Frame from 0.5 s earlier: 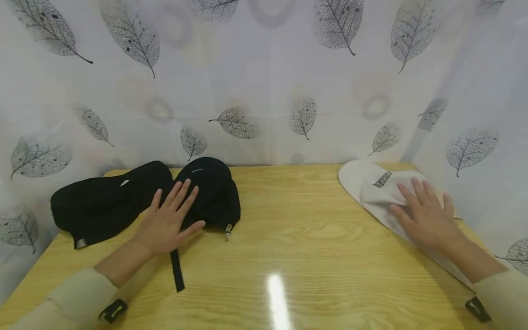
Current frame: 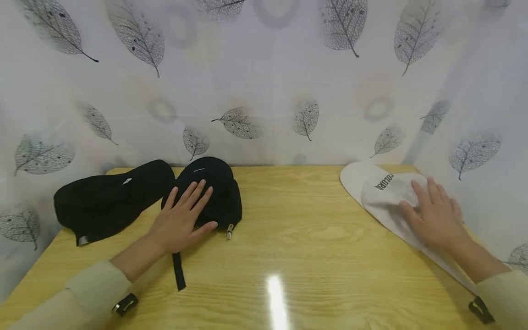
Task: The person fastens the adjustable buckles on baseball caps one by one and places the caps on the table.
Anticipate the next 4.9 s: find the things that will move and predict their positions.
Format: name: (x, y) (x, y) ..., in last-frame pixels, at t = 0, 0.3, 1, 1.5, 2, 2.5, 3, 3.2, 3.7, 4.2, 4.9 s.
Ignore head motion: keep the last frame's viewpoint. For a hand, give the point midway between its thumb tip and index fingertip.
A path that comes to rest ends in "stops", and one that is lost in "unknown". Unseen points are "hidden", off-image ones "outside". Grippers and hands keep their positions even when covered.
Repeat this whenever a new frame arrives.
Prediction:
white baseball cap with black lettering: (389, 193) (390, 194) (389, 195) (380, 197) (375, 197) (373, 198) (366, 197) (360, 197) (345, 198) (332, 200) (325, 201)
right hand: (410, 191) (410, 192) (401, 202) (398, 207) (399, 203) (399, 205) (385, 208) (376, 209) (357, 214) (340, 218) (325, 215)

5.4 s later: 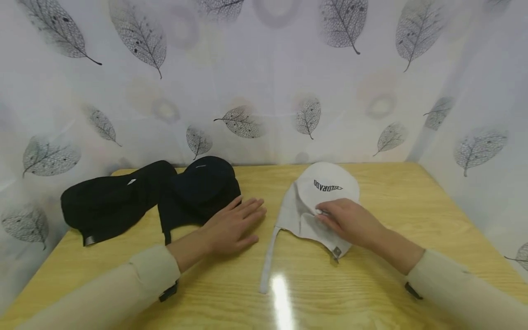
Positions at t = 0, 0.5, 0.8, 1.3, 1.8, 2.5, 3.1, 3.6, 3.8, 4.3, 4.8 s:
white baseball cap with black lettering: (322, 201) (313, 202) (307, 206) (303, 204) (298, 201) (292, 192) stops
left hand: (262, 224) (267, 232) (272, 240) (270, 240) (266, 232) (265, 224) (263, 232) (262, 244) (263, 239) (264, 232) (265, 226)
right hand: (319, 214) (306, 218) (299, 219) (300, 215) (305, 221) (291, 251) (296, 245) (293, 247) (293, 245) (292, 232) (294, 226)

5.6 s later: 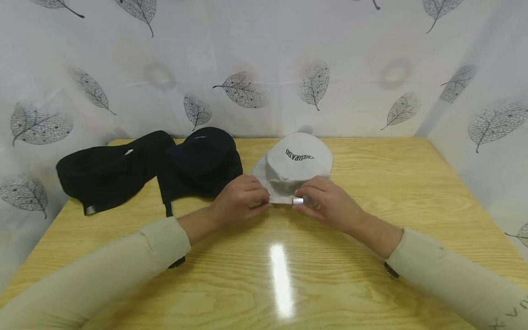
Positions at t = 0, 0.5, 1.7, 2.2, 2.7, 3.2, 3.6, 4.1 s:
left hand: (268, 205) (271, 204) (281, 207) stops
right hand: (297, 204) (297, 204) (296, 207) (294, 208) (292, 210) (286, 204) stops

